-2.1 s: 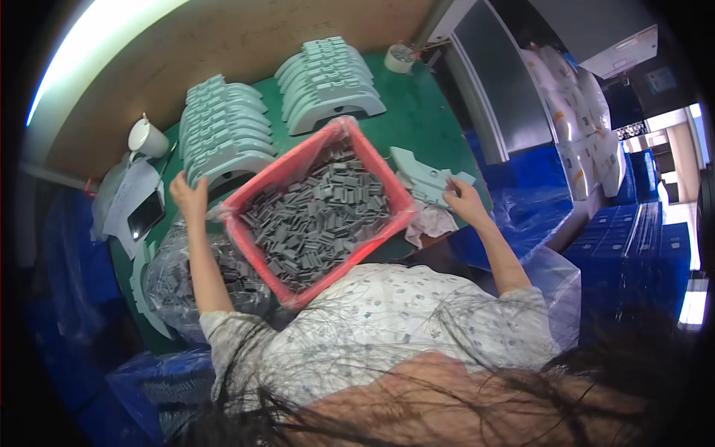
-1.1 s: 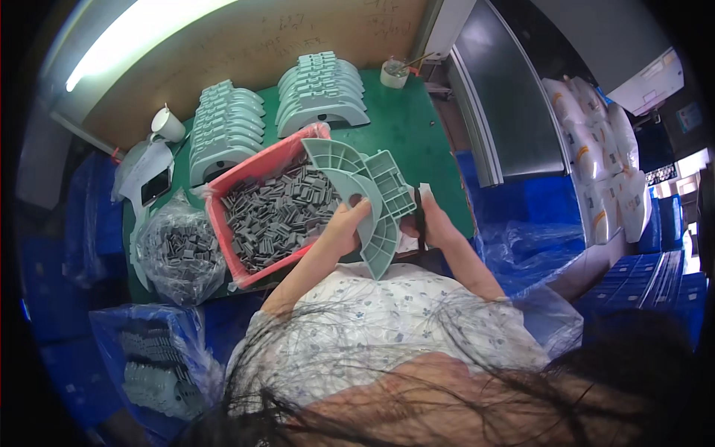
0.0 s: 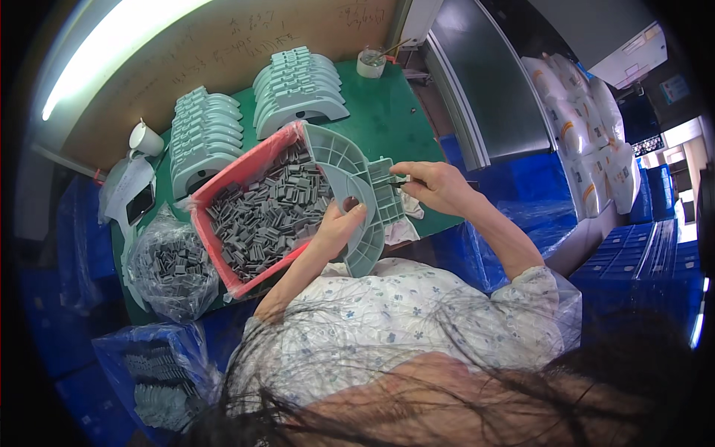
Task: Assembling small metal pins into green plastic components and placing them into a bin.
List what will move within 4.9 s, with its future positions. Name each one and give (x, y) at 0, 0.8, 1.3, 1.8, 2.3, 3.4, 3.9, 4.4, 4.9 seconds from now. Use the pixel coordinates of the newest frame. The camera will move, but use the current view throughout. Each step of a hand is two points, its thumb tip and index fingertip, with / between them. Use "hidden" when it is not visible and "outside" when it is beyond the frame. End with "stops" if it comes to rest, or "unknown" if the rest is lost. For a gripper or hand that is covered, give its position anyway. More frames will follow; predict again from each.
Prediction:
pale green curved plastic component: (360, 194) (359, 197) (393, 182) (416, 177) (403, 175) (317, 116) (312, 120) stops
black trimming knife: (404, 177) (411, 176) (421, 176) (430, 177) (440, 178) (428, 215) (426, 253) (419, 245) (411, 235)
red bin of gray clips: (268, 210) (268, 210) (268, 210) (268, 210) (268, 210) (268, 210) (279, 200) (295, 225) (290, 229)
left hand: (363, 205)/(370, 198) (361, 205)/(367, 199) (360, 187)/(381, 186) (348, 205)/(357, 197) (381, 228)/(387, 200) (285, 123)/(282, 113) (276, 145)/(270, 141) (300, 166)/(292, 160) (326, 210)/(327, 199)
right hand: (409, 187)/(396, 171) (410, 194)/(401, 171) (425, 178)/(423, 160) (439, 179)/(445, 164) (433, 183)/(436, 166) (418, 215)/(418, 210) (418, 252)/(415, 249) (394, 224)/(396, 208) (406, 205)/(398, 208)

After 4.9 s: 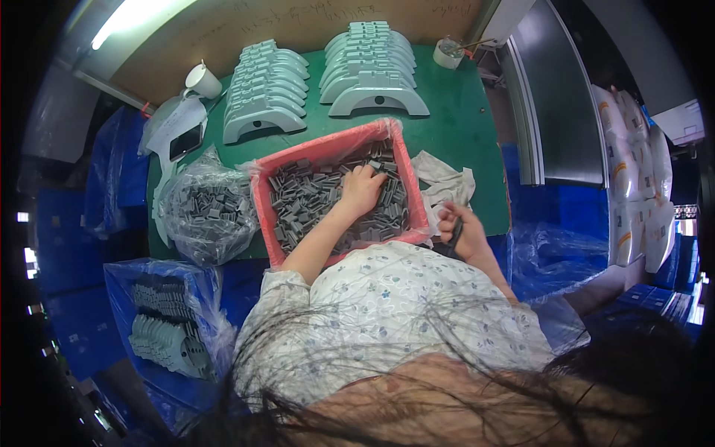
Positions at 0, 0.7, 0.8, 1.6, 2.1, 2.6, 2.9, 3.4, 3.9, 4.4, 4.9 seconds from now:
black trimming knife: (456, 232) (429, 205) (426, 207) (409, 223) (409, 221) (410, 226) (410, 228) (409, 224) (435, 219) stops
small gray clip: (375, 167) (396, 206) (394, 207) (401, 225) (403, 231) (401, 231) (402, 233) (404, 230) (378, 213) hidden hidden
left hand: (377, 187)/(380, 176) (399, 210)/(400, 203) (398, 210)/(400, 204) (396, 217)/(414, 222) (403, 229)/(414, 233) (398, 224)/(411, 229) (399, 226)/(409, 233) (401, 226)/(407, 235) (368, 205)/(378, 205) (363, 190)/(360, 181) (362, 190)/(363, 185)
right hand: (458, 201)/(450, 202) (409, 210)/(405, 204) (410, 215)/(405, 208) (418, 228)/(405, 217) (412, 227)/(403, 221) (416, 234)/(404, 224) (414, 237)/(404, 230) (415, 229)/(405, 226) (431, 197)/(424, 201) stops

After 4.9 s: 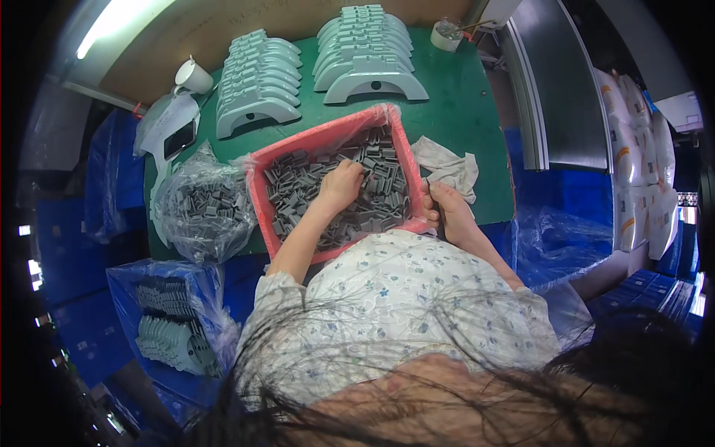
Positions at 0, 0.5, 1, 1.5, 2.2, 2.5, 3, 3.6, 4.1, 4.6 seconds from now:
black trimming knife: (437, 210) (409, 199) (410, 208) (408, 212) (404, 216) (401, 216) (404, 216) (408, 216) (407, 207) (413, 219)
small gray clip: hidden (398, 199) (399, 209) (401, 215) (394, 219) (391, 217) (400, 226) stops
left hand: (359, 180)/(360, 175) (393, 201)/(395, 193) (393, 201)/(404, 211) (395, 208)/(406, 217) (395, 216)/(406, 220) (391, 216)/(402, 218) (402, 229)/(407, 230) (393, 212)/(410, 222) (400, 221)/(411, 228) (397, 210)/(410, 231)
right hand: (432, 186)/(428, 191) (401, 206)/(397, 194) (418, 211)/(405, 202) (414, 216)/(400, 209) (410, 219)/(396, 214) (406, 217)/(394, 213) (425, 191)/(419, 185) (417, 221)/(401, 214) (415, 213)/(405, 208) (423, 225)/(408, 215)

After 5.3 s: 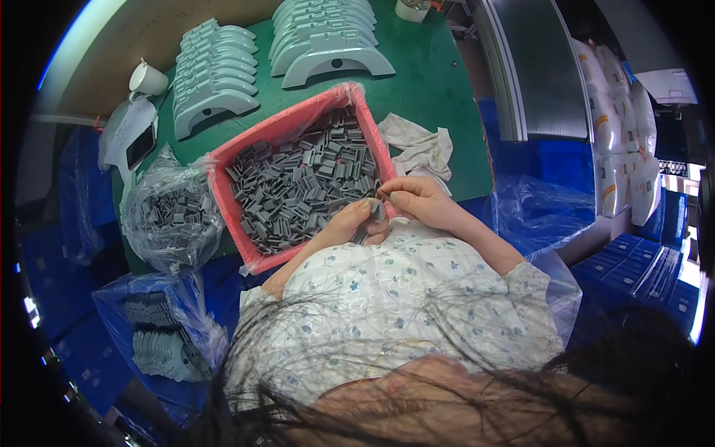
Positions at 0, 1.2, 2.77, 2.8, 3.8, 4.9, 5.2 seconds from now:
black trimming knife: (384, 196) (385, 203) (412, 178) (412, 179) (405, 187) (395, 191) (396, 195)
left hand: (365, 203)/(382, 219) (369, 203)/(386, 204) (191, 173)/(182, 166) (208, 168)/(201, 160) (307, 146)/(307, 144) (368, 187)/(365, 153) (357, 183)/(360, 171)
right hand: (393, 198)/(381, 193) (394, 210)/(378, 200) (413, 169)/(402, 164) (415, 169)/(404, 164) (399, 178)/(391, 173) (375, 165)/(374, 174) (371, 173)/(372, 183)

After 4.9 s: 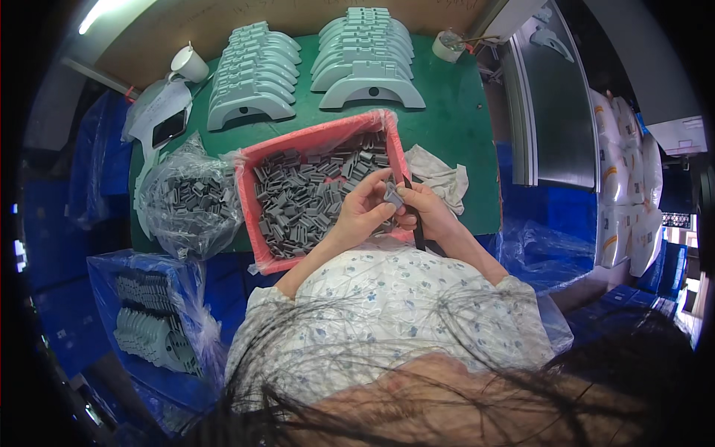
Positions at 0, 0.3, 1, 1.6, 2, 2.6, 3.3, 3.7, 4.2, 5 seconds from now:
black trimming knife: (414, 215) (414, 218) (397, 207) (405, 209) (402, 217) hidden hidden (411, 213) (239, 192) (159, 148)
clear plastic bag of gray clips: (192, 199) (192, 199) (192, 199) (192, 199) (192, 199) (192, 199) (192, 199) (192, 199) (197, 201) (152, 199)
small gray clip: (393, 196) (385, 201) (390, 191) (393, 217) (395, 222) (394, 228) (400, 227) hidden hidden hidden
left hand: (391, 206)/(393, 175) (382, 202)/(386, 191) (383, 189)/(394, 184) (387, 210)/(399, 213) (386, 213)/(404, 221) (391, 228)/(402, 233) (396, 223)/(407, 230) (249, 199)/(257, 195) (180, 211)/(163, 194) (88, 177)/(94, 171)
right hand: (400, 188)/(397, 197) (395, 195)/(394, 204) (393, 209)/(394, 198) (413, 213)/(402, 204) (409, 226)/(396, 216) (408, 229)/(396, 220) (414, 211)/(403, 205) (406, 207)/(402, 209) (243, 197)/(235, 188) (142, 136)/(147, 138)

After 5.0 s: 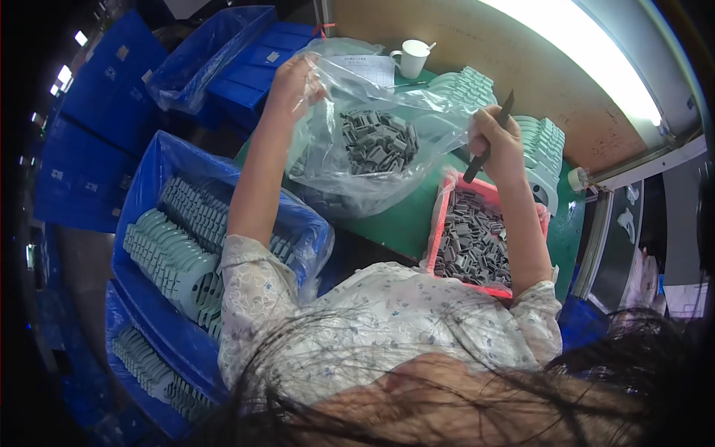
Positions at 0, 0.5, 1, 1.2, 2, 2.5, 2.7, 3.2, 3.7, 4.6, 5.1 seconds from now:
black trimming knife: (489, 136) (488, 157) (512, 209) (522, 258) (511, 273) (517, 266) (525, 270) (522, 275) (518, 280) (510, 285) (517, 288)
clear plastic bag of gray clips: (366, 145) (374, 151) (379, 160) stops
small gray clip: hidden hidden hidden hidden hidden (514, 243) (515, 254) (513, 267) (510, 281) (507, 285) (508, 287)
left hand: (315, 57)/(323, 59) (359, 70)/(348, 50) (433, 189)/(436, 176) (472, 227)/(472, 218) (475, 224)/(478, 214) (509, 243)/(512, 240) (511, 256)/(512, 254) (504, 261)/(506, 263) (510, 279)/(512, 279) (508, 289)/(508, 291) (509, 283)/(510, 289)
right hand: (479, 110)/(477, 115) (476, 136)/(474, 140) (512, 180)/(507, 184) (529, 232)/(523, 232) (510, 261)/(504, 257) (517, 247)/(510, 247) (518, 253)/(513, 255) (522, 268)/(512, 263) (521, 284)/(516, 284) (514, 286)/(508, 278) (522, 293)/(513, 283)

